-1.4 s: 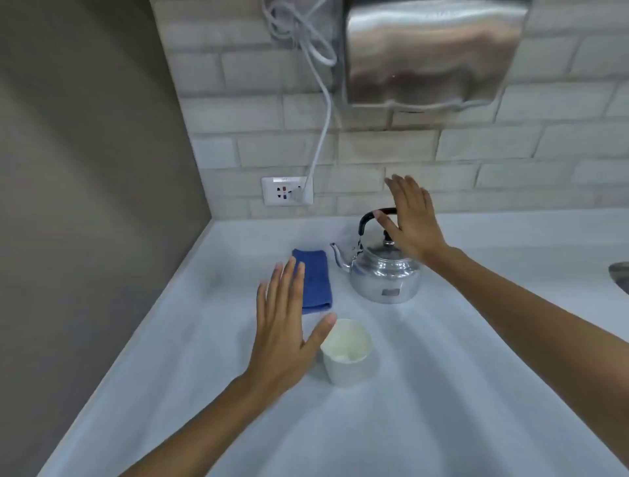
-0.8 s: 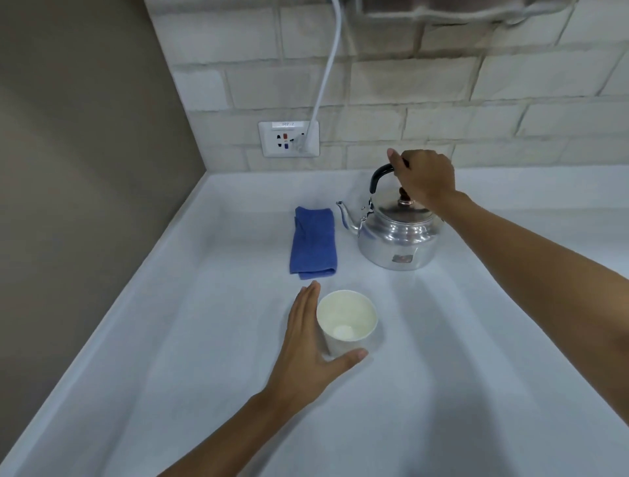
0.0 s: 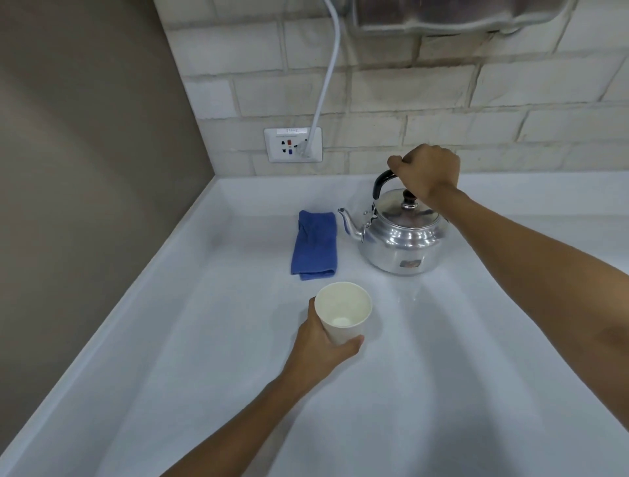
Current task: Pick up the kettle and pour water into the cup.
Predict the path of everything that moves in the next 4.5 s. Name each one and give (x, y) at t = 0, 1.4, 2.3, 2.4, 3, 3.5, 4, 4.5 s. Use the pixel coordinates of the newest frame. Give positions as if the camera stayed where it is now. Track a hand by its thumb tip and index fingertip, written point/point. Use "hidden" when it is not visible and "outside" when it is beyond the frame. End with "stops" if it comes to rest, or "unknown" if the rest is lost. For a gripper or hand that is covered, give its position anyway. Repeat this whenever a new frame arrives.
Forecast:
silver kettle with black handle: (404, 238) (436, 270) (439, 262) (439, 260) (444, 254) (448, 250) (450, 244) (453, 242)
right hand: (397, 160)/(416, 178) (384, 185)/(415, 191) (382, 185)/(418, 191) (384, 185)/(420, 192) (389, 182)/(424, 189) (393, 178)/(429, 186) (393, 171)/(430, 178) (396, 171)/(431, 179)

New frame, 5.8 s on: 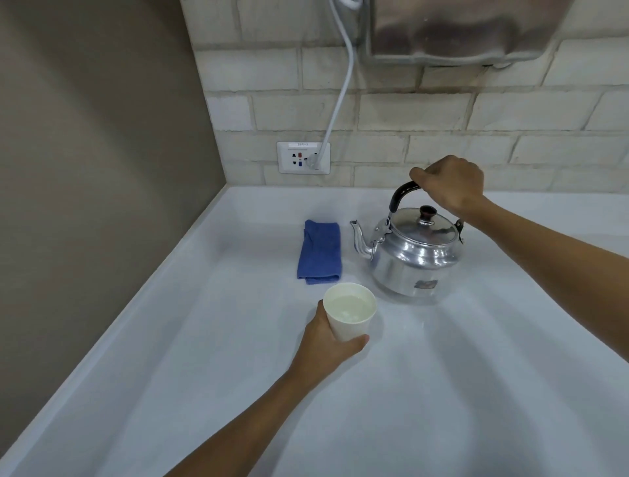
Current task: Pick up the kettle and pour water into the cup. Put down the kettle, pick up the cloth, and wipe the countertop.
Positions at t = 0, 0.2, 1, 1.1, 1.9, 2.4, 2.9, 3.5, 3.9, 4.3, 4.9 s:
silver kettle with black handle: (416, 256) (407, 249) stops
folded blue cloth: (320, 253) (320, 253) (320, 253) (320, 253) (322, 254) (302, 294) (296, 317) (283, 378) (266, 396) (345, 442) (352, 448)
left hand: (370, 338)/(342, 300) (370, 337)/(342, 301) (364, 350)/(327, 287) (340, 356)/(317, 289) (331, 237)/(318, 225) (318, 286)/(323, 263) (309, 301)/(307, 277) (296, 354)/(288, 320) (283, 367)/(267, 332) (357, 405)/(348, 359) (287, 359)/(275, 325)
right hand: (416, 174)/(439, 187) (409, 174)/(426, 190) (412, 187)/(422, 177) (413, 232)/(425, 217) (397, 322)/(413, 294) (398, 326)/(412, 293) (394, 326)/(411, 296) (394, 327)/(411, 299) (394, 327)/(411, 299) (399, 324)/(420, 299) (334, 427)/(342, 390)

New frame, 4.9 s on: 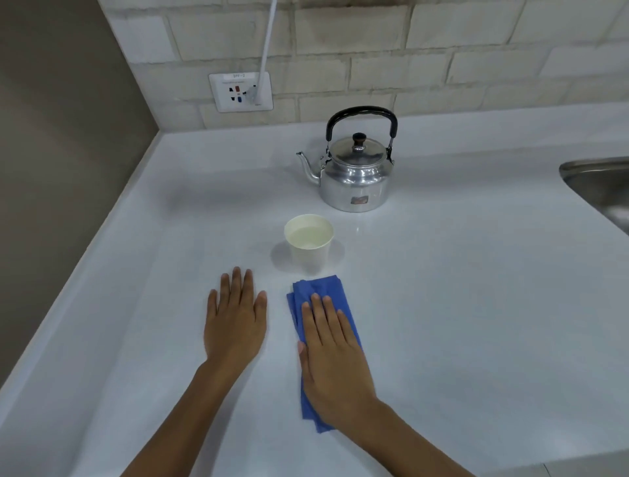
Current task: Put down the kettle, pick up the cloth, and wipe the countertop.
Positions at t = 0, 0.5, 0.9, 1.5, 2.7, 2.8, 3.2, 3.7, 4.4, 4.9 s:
folded blue cloth: (325, 349) (377, 259) (378, 251) (416, 235) (342, 350) (345, 350) (338, 351) (229, 302) (262, 235) (269, 201)
left hand: (258, 293)/(241, 266) (260, 293)/(243, 266) (259, 292)/(242, 264) (259, 292)/(243, 265) (270, 298)/(252, 268) (313, 310)/(293, 274) (357, 333)/(327, 293) (238, 277)/(220, 256) (271, 221)/(266, 201) (284, 191)/(277, 175)
right hand: (308, 336)/(312, 308) (358, 248)/(360, 219) (367, 244)/(365, 216) (401, 229)/(402, 208) (351, 297)/(353, 266) (377, 274)/(378, 247) (375, 252)/(386, 234) (372, 255)/(385, 234) (369, 248)/(382, 234) (370, 252)/(381, 229)

